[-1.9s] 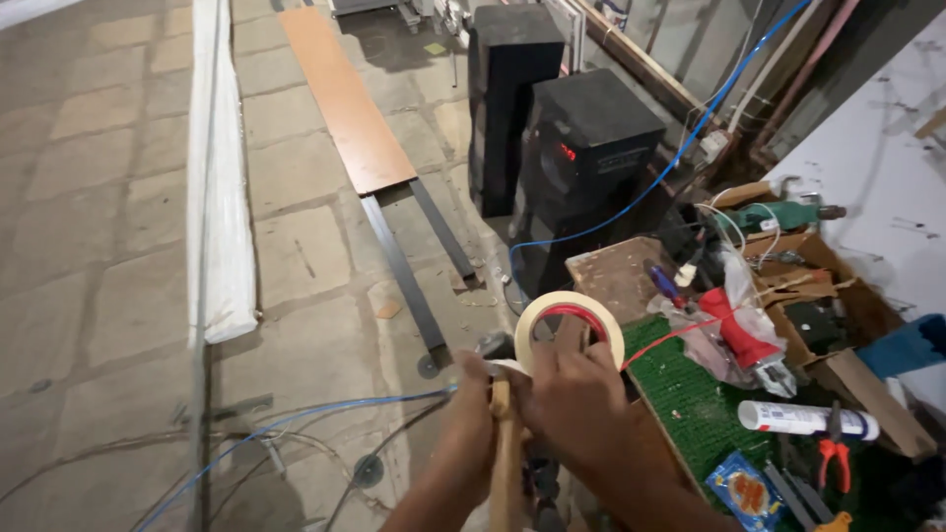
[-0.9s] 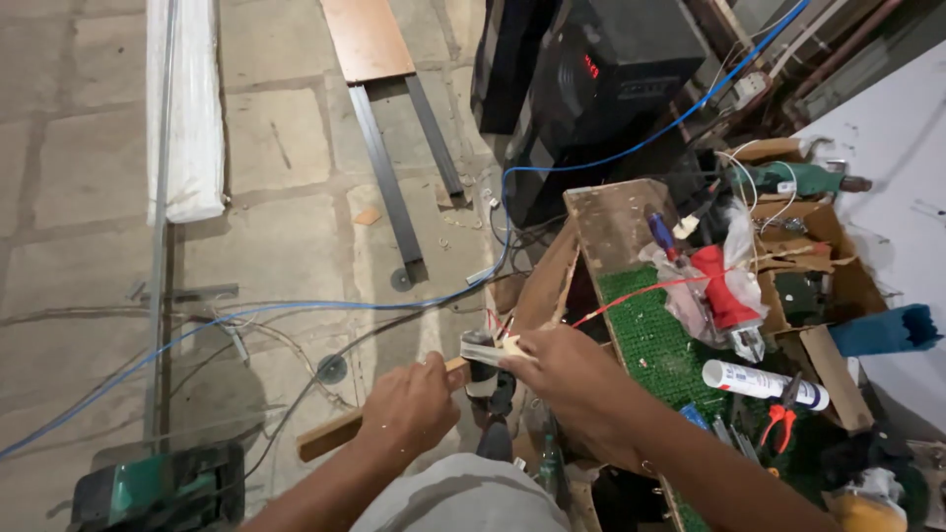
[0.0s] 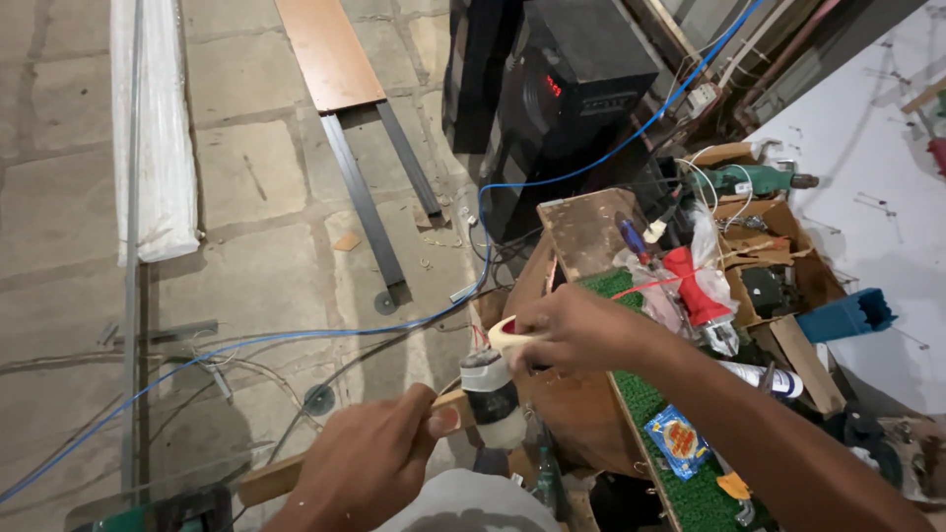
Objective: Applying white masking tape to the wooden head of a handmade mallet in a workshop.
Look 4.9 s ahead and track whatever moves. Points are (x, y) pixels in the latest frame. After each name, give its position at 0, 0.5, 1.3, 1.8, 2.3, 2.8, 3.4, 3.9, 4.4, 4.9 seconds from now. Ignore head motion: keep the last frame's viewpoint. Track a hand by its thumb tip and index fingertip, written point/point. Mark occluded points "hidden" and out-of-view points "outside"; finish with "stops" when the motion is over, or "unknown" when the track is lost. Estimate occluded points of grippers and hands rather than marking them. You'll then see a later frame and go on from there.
wooden-handled mallet: (480, 402) (480, 386) (409, 284) (457, 313) (429, 345) (432, 359) (436, 357) (449, 316) (452, 328) (468, 351)
masking tape roll: (516, 331) (529, 336) (465, 345) (564, 342) (508, 360) (501, 358) (494, 332) (545, 302) (539, 286) (547, 258)
left hand: (438, 421)/(421, 415) (446, 410)/(438, 366) (414, 313)/(432, 308) (452, 346)/(437, 283) (406, 297)/(426, 311) (413, 299)/(430, 331) (410, 299)/(434, 332) (494, 373)/(474, 343) (441, 354)/(458, 362) (438, 377)/(453, 407)
right hand: (516, 362)/(514, 341) (502, 359)/(514, 365) (471, 375)/(451, 369) (508, 377)/(528, 345) (459, 375)/(473, 375) (472, 368)/(486, 389) (463, 354)/(482, 346) (489, 334)/(520, 302) (483, 315)/(518, 305) (517, 337)/(537, 295)

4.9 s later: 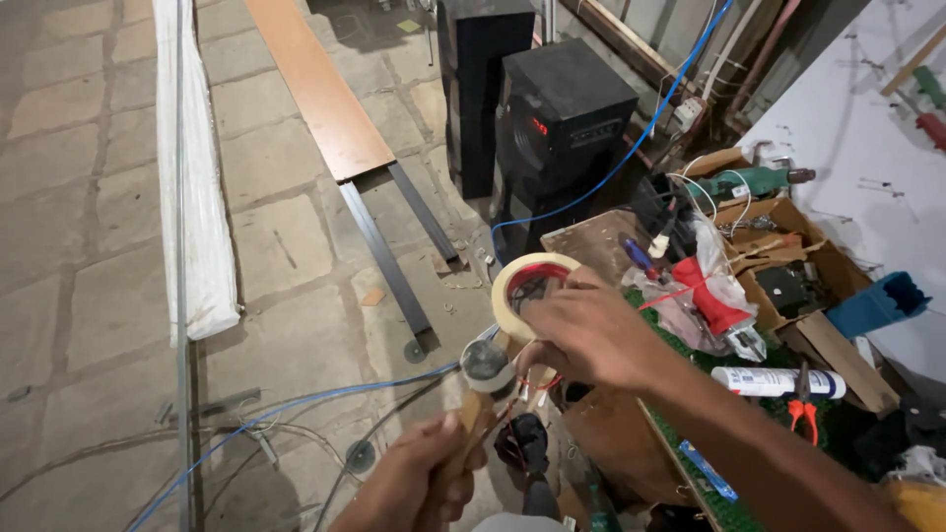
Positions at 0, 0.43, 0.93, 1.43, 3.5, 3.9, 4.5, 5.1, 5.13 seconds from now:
wooden-handled mallet: (480, 387) (472, 407) (468, 418) (497, 415) hidden (518, 311) (539, 294) (543, 328) (536, 333)
masking tape roll: (537, 294) (533, 309) (537, 349) (537, 314) hidden (642, 288) (658, 249) (655, 290) (646, 297)
left hand: (455, 415)/(472, 442) (474, 452)/(470, 440) (457, 435)/(439, 441) (463, 455)/(446, 450) unknown
right hand: (519, 369)/(532, 328) (557, 349)/(544, 338) (503, 438)/(532, 397) (528, 370)/(523, 323) unknown

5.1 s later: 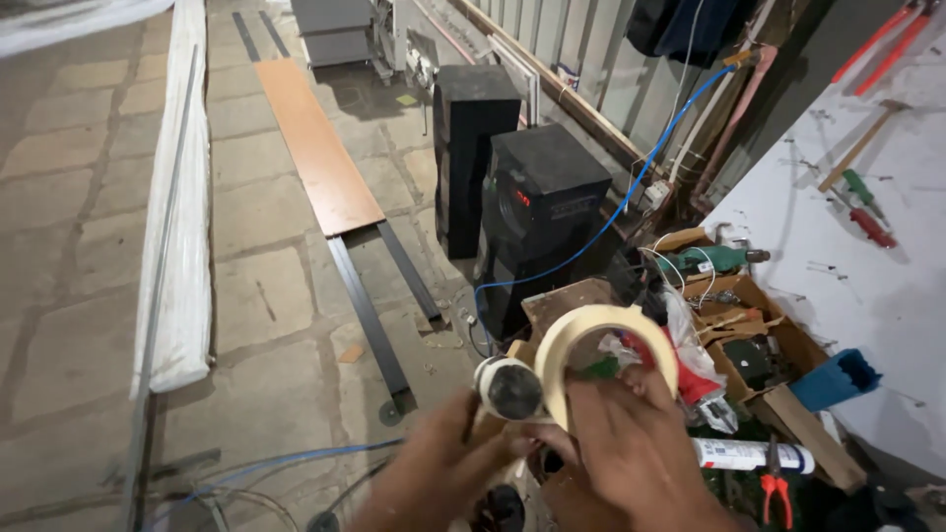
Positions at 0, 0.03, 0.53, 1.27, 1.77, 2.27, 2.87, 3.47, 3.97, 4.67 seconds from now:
wooden-handled mallet: (506, 395) (499, 399) (454, 456) outside (424, 513) (419, 493) (412, 470) (391, 460) (420, 420) (430, 414)
masking tape roll: (605, 362) (598, 368) (524, 408) (474, 456) outside (502, 502) (483, 453) (499, 434) (527, 389) (522, 361)
left hand: (519, 420)/(512, 399) (512, 422)/(510, 403) (442, 491)/(421, 481) outside outside/(411, 531) unknown
right hand: (547, 429)/(568, 379) (539, 435)/(561, 384) (496, 462)/(522, 437) (490, 518)/(463, 479) (517, 478)/(510, 489) outside (470, 478)/(455, 460) (471, 480)/(494, 425) (459, 445)/(499, 443) (488, 436)/(498, 398)

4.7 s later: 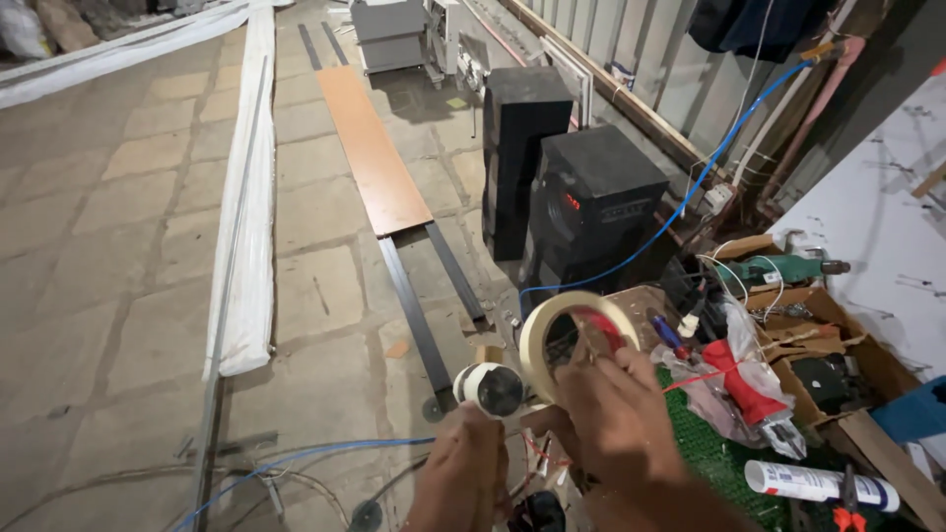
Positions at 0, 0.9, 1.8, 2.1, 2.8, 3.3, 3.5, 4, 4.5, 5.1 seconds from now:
wooden-handled mallet: (486, 392) (533, 433) outside (517, 524) (429, 483) outside outside outside outside outside
masking tape roll: (579, 344) (603, 369) (541, 487) (546, 427) (527, 480) (457, 523) outside outside outside outside
left hand: (468, 406)/(492, 433) (522, 455)/(516, 442) outside/(509, 527) outside (485, 524)/(466, 499) outside outside outside outside outside
right hand: (544, 414)/(555, 378) (578, 439)/(581, 389) (539, 468)/(550, 494) (561, 500)/(548, 444) (537, 518)/(517, 471) outside/(433, 531) outside outside outside outside

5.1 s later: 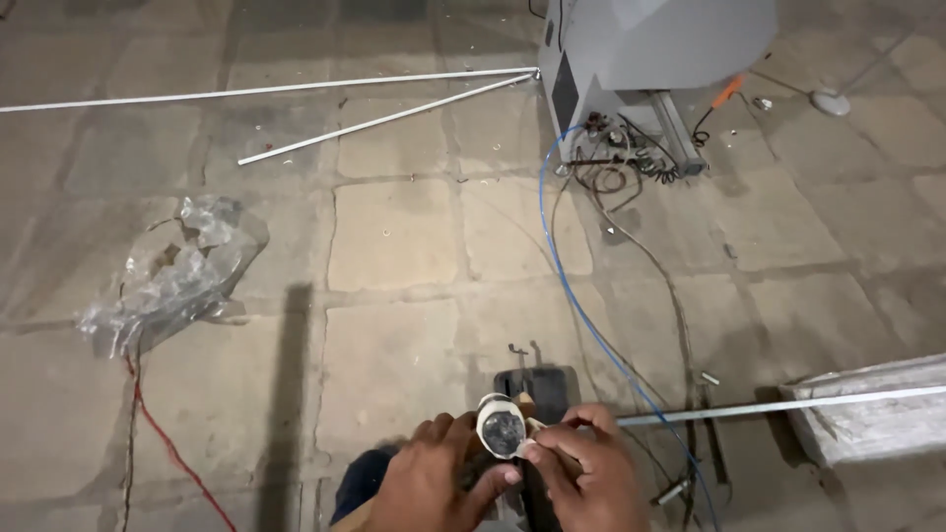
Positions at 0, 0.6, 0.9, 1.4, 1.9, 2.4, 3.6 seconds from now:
wooden-handled mallet: (500, 430) (419, 146) (399, 88) (392, 8) (396, 0) outside outside
masking tape roll: (541, 433) (456, 160) (429, 102) (446, 3) outside outside outside
left hand: (511, 474)/(476, 417) (434, 147)/(405, 157) (401, 74)/(392, 111) outside/(386, 29) outside/(390, 20) outside/(396, 12) outside
right hand: (532, 444)/(540, 438) (432, 155)/(474, 142) (426, 98)/(438, 122) (427, 6)/(443, 18) outside outside outside

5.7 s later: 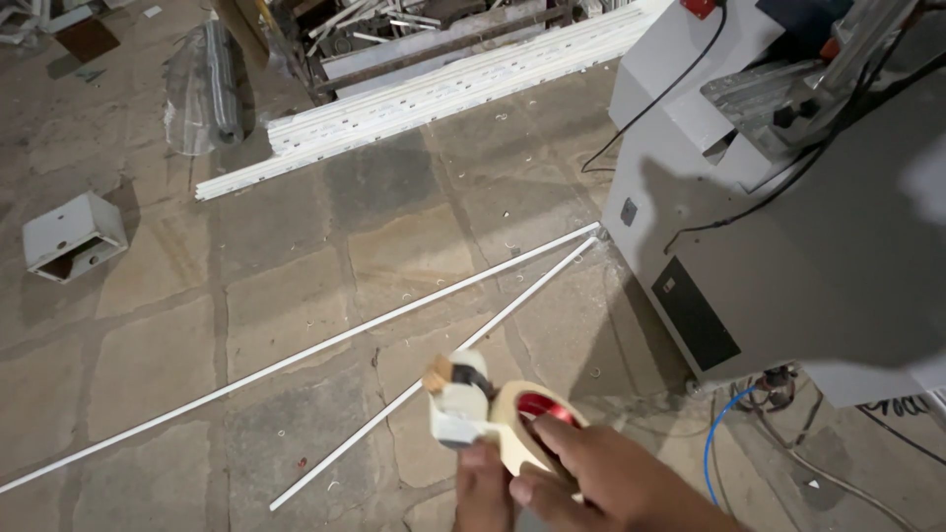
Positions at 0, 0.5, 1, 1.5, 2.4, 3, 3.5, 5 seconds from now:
wooden-handled mallet: hidden (456, 373) (458, 363) (438, 383) (490, 427) (478, 447) (491, 476) (430, 440)
masking tape roll: (537, 429) (534, 373) (540, 340) (524, 362) (554, 371) (562, 390) (555, 407) (533, 449)
right hand: (522, 475)/(531, 450) (500, 402)/(531, 404) (499, 370)/(520, 358) (482, 407)/(511, 382) (520, 435)/(544, 390) (535, 449)/(556, 412) (543, 457)/(549, 426) (530, 475)/(543, 467)

